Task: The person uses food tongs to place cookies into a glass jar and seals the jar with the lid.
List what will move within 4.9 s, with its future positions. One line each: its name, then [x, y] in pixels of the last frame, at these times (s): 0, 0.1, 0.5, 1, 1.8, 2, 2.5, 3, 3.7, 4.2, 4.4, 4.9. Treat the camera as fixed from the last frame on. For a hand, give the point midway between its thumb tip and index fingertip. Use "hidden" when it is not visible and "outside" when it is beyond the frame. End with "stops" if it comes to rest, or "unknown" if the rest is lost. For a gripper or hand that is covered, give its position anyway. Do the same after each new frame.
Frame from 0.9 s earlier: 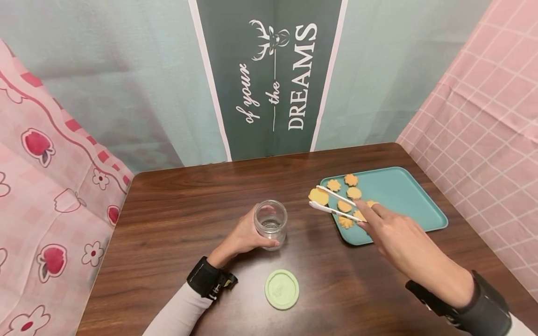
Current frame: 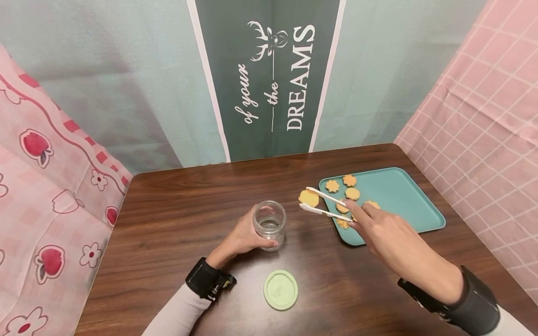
white food tongs: [330, 205] [329, 205] [321, 208] [309, 211] [296, 214] [296, 214] [294, 215] [294, 214] [299, 210] [308, 209] [311, 208] [318, 207]
round yellow scalloped cookie: [308, 199] [308, 199] [299, 201] [287, 205] [275, 210] [274, 210] [272, 211] [271, 234] stops
right hand: [354, 218] [352, 217] [345, 219] [329, 219] [316, 220] [315, 220] [314, 222] [314, 218] [322, 215] [331, 215] [334, 214] [339, 214]

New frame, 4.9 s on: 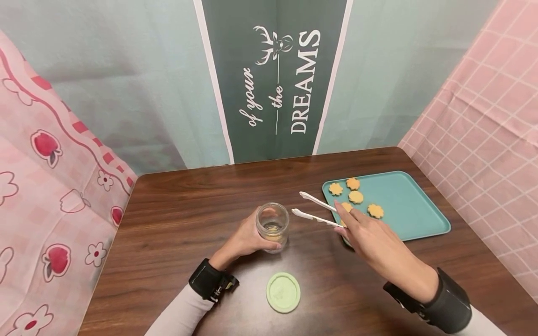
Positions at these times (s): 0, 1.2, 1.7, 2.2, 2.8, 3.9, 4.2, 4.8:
white food tongs: [321, 211] [342, 219] [350, 220] [356, 222] [364, 228] stops
right hand: [342, 219] [361, 226] [370, 226] [381, 233] [387, 239] [387, 245] stops

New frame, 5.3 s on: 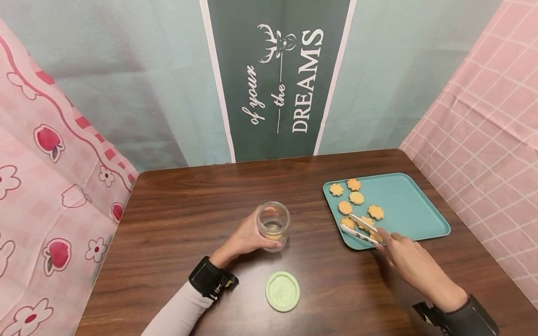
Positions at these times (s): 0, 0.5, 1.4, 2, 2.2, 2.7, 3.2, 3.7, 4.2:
white food tongs: [365, 231] [365, 230] [366, 226] [367, 225] [366, 224] [367, 222] [367, 220] [367, 218] [365, 216]
flower-shaped golden cookie: [348, 224] [347, 221] [348, 218] [349, 217] [349, 216] [350, 213] [349, 211] [349, 209] [347, 207]
right hand: [386, 243] [387, 242] [390, 239] [391, 238] [391, 235] [390, 230] stops

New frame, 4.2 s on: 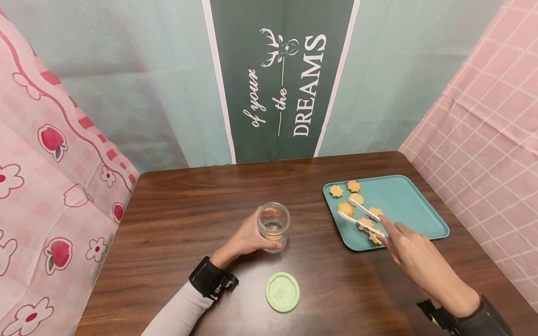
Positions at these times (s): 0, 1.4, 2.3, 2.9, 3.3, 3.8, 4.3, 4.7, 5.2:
white food tongs: [364, 218] [355, 214] [344, 210] [336, 211] [330, 210] [319, 211] [310, 212] [304, 214] [297, 216]
flower-shaped golden cookie: [346, 209] [335, 205] [324, 201] [315, 202] [309, 201] [298, 203] [288, 205] [283, 207] [278, 210]
right hand: [389, 229] [379, 225] [368, 221] [359, 222] [352, 221] [342, 221] [333, 220] [327, 222] [319, 223]

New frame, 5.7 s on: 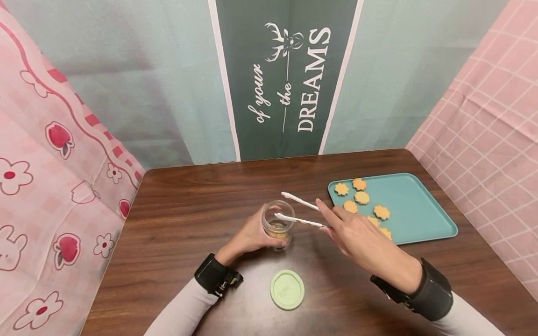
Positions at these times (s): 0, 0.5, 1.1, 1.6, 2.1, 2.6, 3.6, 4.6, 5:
white food tongs: [303, 212] [312, 210] [322, 209] [327, 208] [333, 206] [340, 207] [353, 208] [363, 211] [367, 212]
right hand: [324, 216] [334, 216] [345, 215] [347, 214] [354, 214] [361, 215] [375, 218] [386, 223] [387, 221]

